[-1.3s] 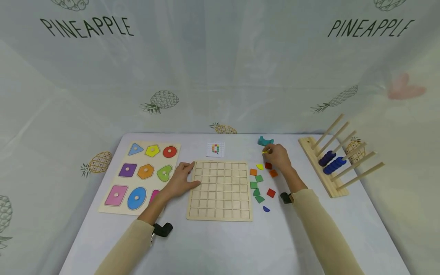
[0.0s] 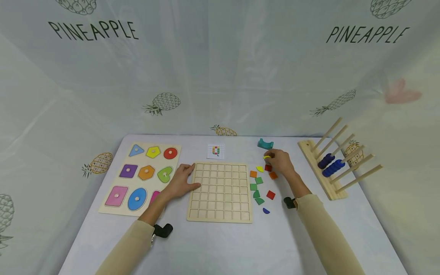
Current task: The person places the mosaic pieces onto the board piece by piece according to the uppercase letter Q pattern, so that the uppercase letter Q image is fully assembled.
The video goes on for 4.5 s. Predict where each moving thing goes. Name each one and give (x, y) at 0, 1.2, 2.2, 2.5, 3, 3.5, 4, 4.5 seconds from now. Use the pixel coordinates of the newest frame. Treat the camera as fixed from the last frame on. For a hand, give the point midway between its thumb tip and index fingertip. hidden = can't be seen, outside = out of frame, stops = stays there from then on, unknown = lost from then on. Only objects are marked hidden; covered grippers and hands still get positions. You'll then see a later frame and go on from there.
yellow quarter-circle mosaic piece: (267, 157) (247, 158) (217, 172) (214, 174) stops
right hand: (268, 159) (248, 159) (218, 172) (214, 173) stops

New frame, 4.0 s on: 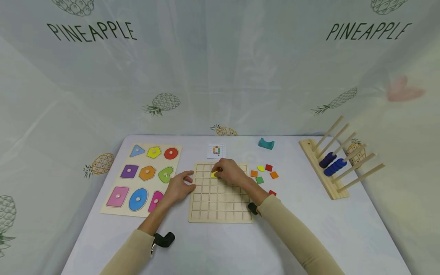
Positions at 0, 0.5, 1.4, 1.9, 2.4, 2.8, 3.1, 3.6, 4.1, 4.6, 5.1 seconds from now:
red square mosaic piece: (269, 167) (269, 167) (269, 167) (269, 167) (269, 167) (268, 168) (267, 168) (265, 169) (262, 166) (249, 167) (231, 171)
right hand: (213, 175) (214, 176) (233, 170) (264, 168) (272, 169) (271, 170) (270, 170) (269, 169) (265, 167) (251, 167) (233, 171)

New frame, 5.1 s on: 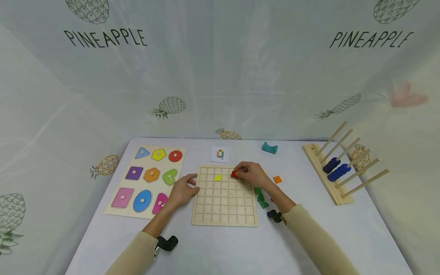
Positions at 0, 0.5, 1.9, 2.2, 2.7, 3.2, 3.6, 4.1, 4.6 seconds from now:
red square mosaic piece: (234, 174) (226, 178) stops
right hand: (237, 174) (227, 177) (225, 178) (229, 175) (254, 170) (265, 173) (264, 174) (263, 175) (257, 170)

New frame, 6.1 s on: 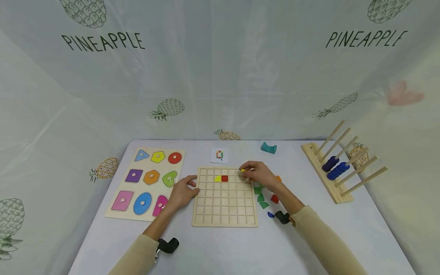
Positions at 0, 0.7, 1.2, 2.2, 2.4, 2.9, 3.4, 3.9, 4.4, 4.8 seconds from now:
yellow quarter-circle mosaic piece: (243, 170) (232, 179) stops
green square mosaic piece: (263, 184) (263, 184) (263, 184) (263, 184) (263, 184) (263, 184) (263, 184) (263, 184) (262, 185) (251, 186)
right hand: (243, 174) (232, 178) (232, 178) (231, 179) (231, 179) (241, 175) (263, 182) (266, 187) (265, 187) (254, 187)

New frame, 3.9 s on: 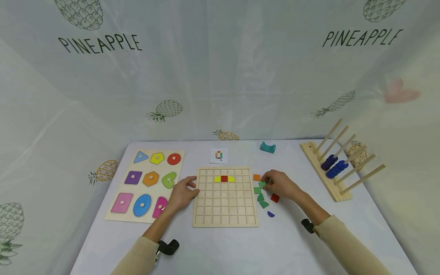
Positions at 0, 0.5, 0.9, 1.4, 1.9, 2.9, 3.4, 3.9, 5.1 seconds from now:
green square mosaic piece: (262, 184) (261, 185) (250, 186) (233, 186) stops
right hand: (266, 187) (265, 187) (254, 187) (235, 188) (233, 187) (233, 188) (238, 186) (260, 188) (259, 194)

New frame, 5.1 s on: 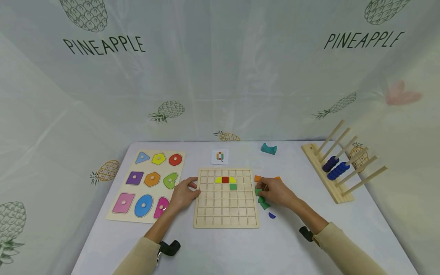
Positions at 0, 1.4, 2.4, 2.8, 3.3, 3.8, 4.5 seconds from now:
green square mosaic piece: (258, 192) (233, 194) stops
right hand: (261, 195) (235, 196) (234, 196) (234, 196) (234, 197) (234, 196) (252, 181)

